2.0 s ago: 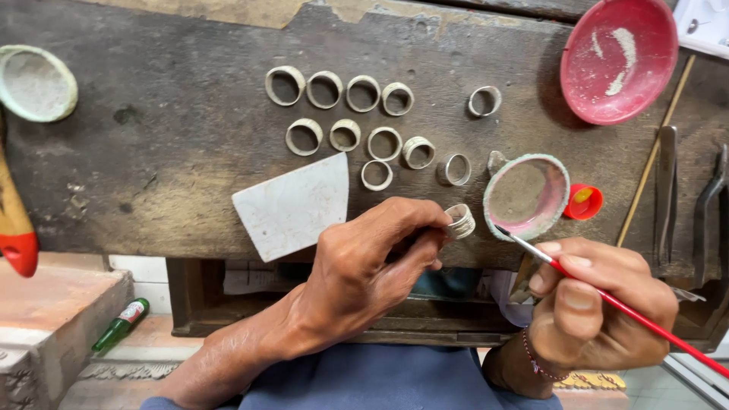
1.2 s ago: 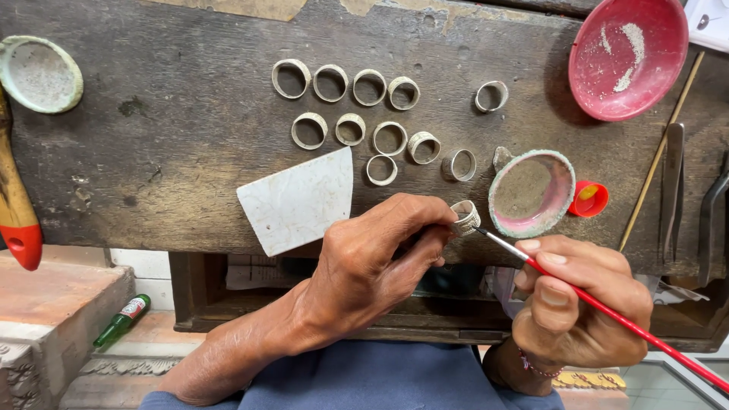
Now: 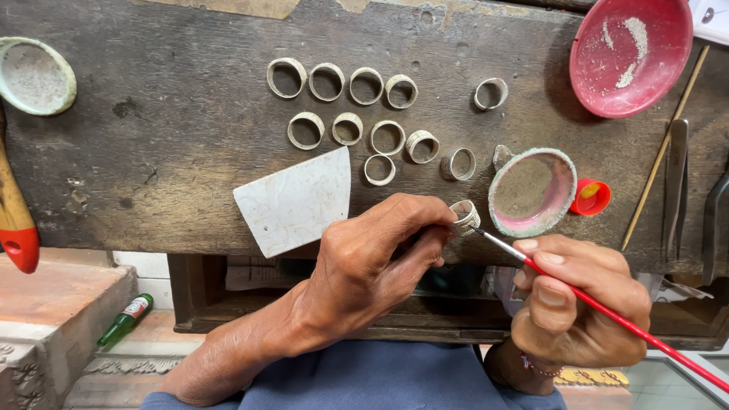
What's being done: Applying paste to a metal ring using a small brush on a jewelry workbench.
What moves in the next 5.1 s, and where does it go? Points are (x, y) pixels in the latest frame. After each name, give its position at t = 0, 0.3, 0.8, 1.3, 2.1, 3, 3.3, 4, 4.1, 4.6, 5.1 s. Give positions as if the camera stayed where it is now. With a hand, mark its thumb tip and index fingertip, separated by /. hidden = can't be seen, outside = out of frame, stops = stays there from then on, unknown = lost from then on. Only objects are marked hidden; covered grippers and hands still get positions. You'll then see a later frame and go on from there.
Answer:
thin red paintbrush: (601, 306) (602, 308) (601, 308) (601, 306) (605, 308) (611, 316) (602, 322) (602, 321) (602, 322) (598, 321) (607, 320)
right hand: (553, 277)/(557, 266) (556, 275)/(559, 265) (554, 274)/(556, 265) (553, 273)/(556, 265) (562, 277)/(562, 269) (569, 282)/(570, 274) (559, 279)/(556, 276) (559, 283)/(554, 278) (557, 280)/(554, 277) (551, 279)/(549, 275) (562, 281)/(565, 274)

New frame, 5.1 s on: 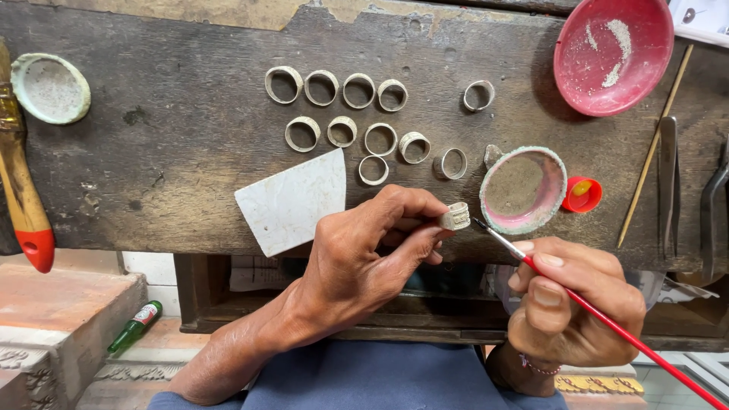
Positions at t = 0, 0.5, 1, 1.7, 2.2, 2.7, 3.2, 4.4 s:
thin red paintbrush: (595, 312) (634, 292) (616, 283) (616, 285) (589, 317) (579, 318) (577, 315) (573, 313)
right hand: (550, 275)/(555, 268) (582, 246)/(585, 238) (556, 228)/(561, 221) (559, 238)/(565, 231) (550, 280)/(557, 278) (535, 277)/(540, 276) (532, 271)/(535, 273) (534, 270)/(535, 272)

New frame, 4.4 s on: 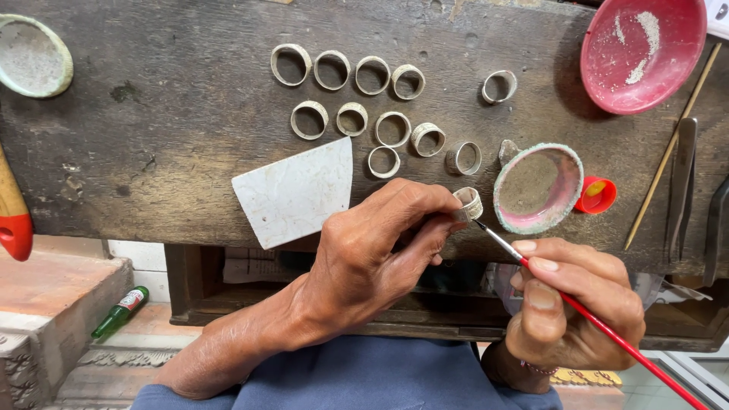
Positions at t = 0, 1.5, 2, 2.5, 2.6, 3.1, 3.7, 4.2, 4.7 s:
thin red paintbrush: (589, 317) (640, 289) (625, 284) (630, 286) (633, 293) (599, 320) stops
right hand: (549, 271)/(549, 273) (584, 235)/(587, 226) (569, 231)/(571, 225) (573, 235)/(580, 230) (579, 252)/(585, 241) (553, 272)/(560, 275) stops

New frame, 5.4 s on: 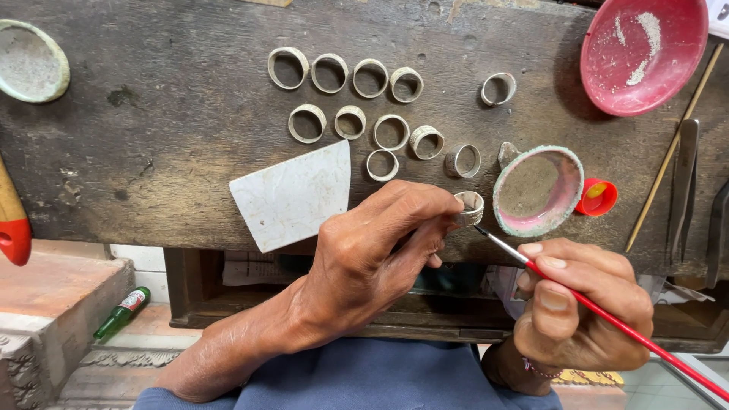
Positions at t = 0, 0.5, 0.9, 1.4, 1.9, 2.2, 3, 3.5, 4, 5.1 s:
thin red paintbrush: (604, 313) (606, 311) (606, 309) (609, 309) (639, 294) (632, 288) (625, 302) (601, 317) stops
right hand: (558, 278)/(559, 273) (557, 278)/(562, 269) (558, 278)/(560, 269) (561, 278)/(566, 267) (577, 239)/(587, 233) (572, 232)/(579, 225) (576, 263)/(581, 259) (557, 272)/(559, 275) stops

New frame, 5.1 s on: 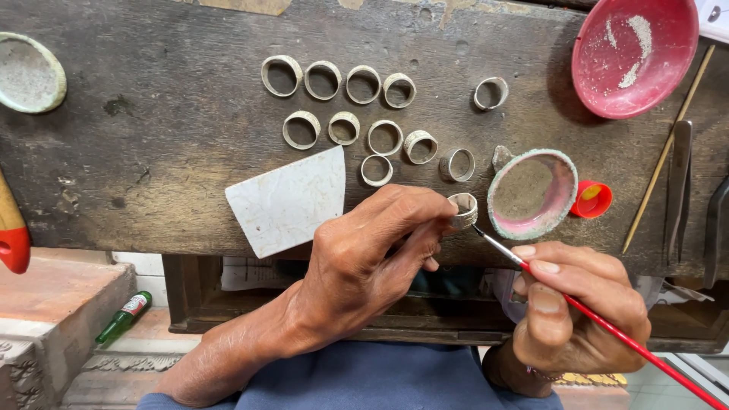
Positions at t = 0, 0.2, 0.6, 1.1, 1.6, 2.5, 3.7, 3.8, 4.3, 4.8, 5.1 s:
thin red paintbrush: (591, 319) (591, 319) (629, 297) (630, 280) (628, 278) (613, 302) (610, 302) (609, 301) (607, 301) (610, 312) (606, 313)
right hand: (550, 276)/(549, 274) (548, 276)/(550, 274) (586, 262)/(590, 258) (574, 235)/(577, 226) (571, 231)/(577, 223) (578, 281)/(578, 265) (565, 274)/(563, 261) (562, 271)/(561, 258) (563, 271)/(558, 259) (566, 283)/(567, 268) (559, 283)/(560, 270)

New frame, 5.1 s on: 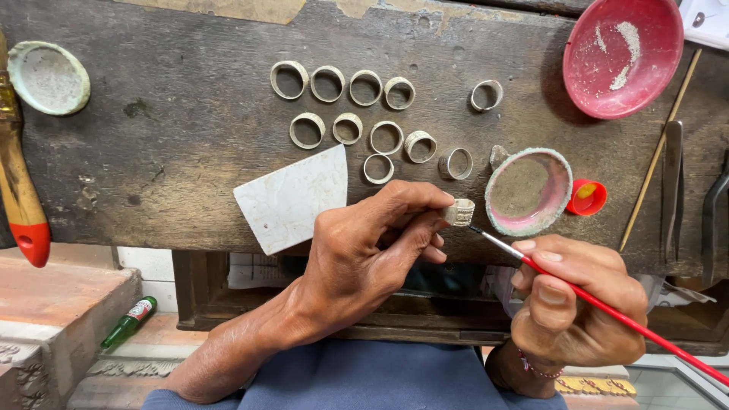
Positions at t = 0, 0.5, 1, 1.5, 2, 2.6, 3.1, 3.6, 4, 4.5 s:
patterned silver ring: (459, 213) (460, 212) (459, 212) (461, 211) (460, 211) (465, 231) (475, 239) (485, 236) (490, 228) (483, 232)
thin red paintbrush: (599, 304) (598, 303) (596, 303) (593, 303) (601, 302) (555, 272) (542, 271) (550, 276) (551, 269) (541, 272)
left hand: (439, 220)/(448, 206) (439, 221)/(449, 205) (438, 221)/(447, 207) (439, 221)/(448, 207) (440, 222)/(448, 207) (450, 241)/(453, 220) (456, 245)/(463, 225) (457, 252)/(460, 217) (475, 244)/(485, 215) (463, 236)/(474, 218)
right hand: (553, 276)/(555, 264) (553, 275)/(555, 264) (553, 277)/(554, 265) (548, 275)/(549, 262) (558, 272)/(558, 262) (501, 256)/(545, 226) (493, 252)/(527, 229) (501, 248)/(536, 231) (505, 242)/(534, 221) (500, 246)/(521, 225)

